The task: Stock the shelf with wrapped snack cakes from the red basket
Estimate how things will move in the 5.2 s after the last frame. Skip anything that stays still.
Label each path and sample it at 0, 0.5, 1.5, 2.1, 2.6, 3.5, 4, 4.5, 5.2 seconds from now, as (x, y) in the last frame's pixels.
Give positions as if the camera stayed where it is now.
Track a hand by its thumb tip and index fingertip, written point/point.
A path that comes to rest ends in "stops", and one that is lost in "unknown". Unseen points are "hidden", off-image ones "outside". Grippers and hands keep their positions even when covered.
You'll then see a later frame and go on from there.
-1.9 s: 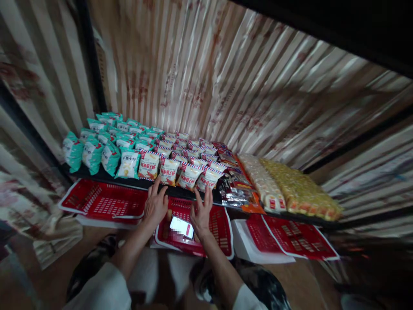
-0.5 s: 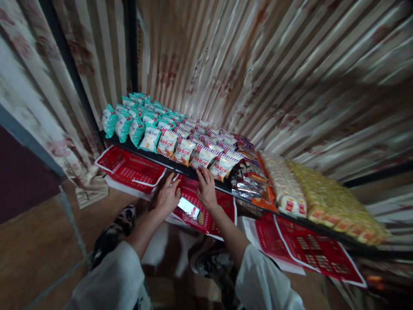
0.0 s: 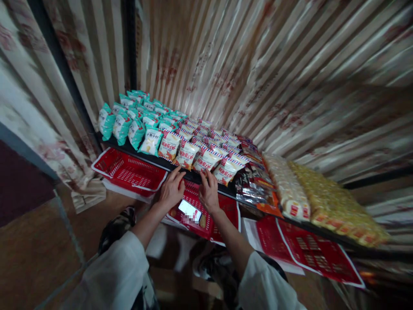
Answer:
left hand: (182, 182)/(186, 173) (183, 169)/(189, 160) (176, 163)/(182, 156) (169, 155)/(171, 144) (163, 152)/(164, 143) (150, 153)/(145, 147) (151, 151)/(147, 144) unknown
right hand: (203, 186)/(200, 172) (204, 184)/(202, 170) (195, 182)/(191, 166) (186, 173)/(183, 157) (184, 169)/(181, 156) (159, 130)/(157, 126) (162, 128)/(160, 127) (160, 127)/(160, 129) (161, 125)/(162, 127)

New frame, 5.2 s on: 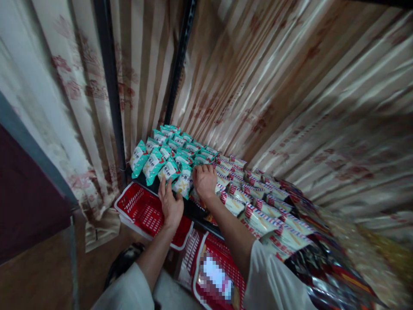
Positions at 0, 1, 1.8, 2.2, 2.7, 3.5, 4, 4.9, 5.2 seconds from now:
left hand: (176, 195)/(174, 178) (180, 194)/(175, 176) (186, 193)/(177, 175) (187, 194)/(176, 175) (193, 198)/(184, 179) (236, 240)/(247, 231) (242, 243)/(251, 231) (263, 269)/(274, 259) (267, 278)/(280, 270)
right hand: (195, 170)/(195, 171) (197, 171)/(197, 171) (191, 170)/(192, 164) (204, 186)/(202, 176) (226, 243)/(221, 224) (287, 298)/(284, 273) (304, 299)/(310, 276) outside/(358, 309) outside

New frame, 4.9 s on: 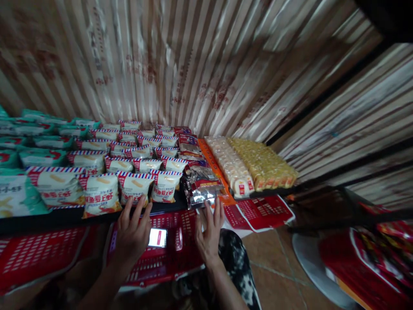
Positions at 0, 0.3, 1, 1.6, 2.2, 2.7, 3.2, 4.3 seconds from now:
left hand: (148, 219)/(153, 205) (155, 223)/(161, 209) (151, 222)/(157, 208) (145, 221)/(153, 203) (128, 228)/(133, 209) (107, 227)/(112, 208) (122, 257)/(132, 247) unknown
right hand: (201, 215)/(206, 200) (205, 210)/(215, 196) (206, 210)/(217, 195) (177, 222)/(173, 203) (166, 230)/(157, 215) (153, 244)/(146, 230) (152, 247)/(154, 231) (153, 246)/(153, 225)

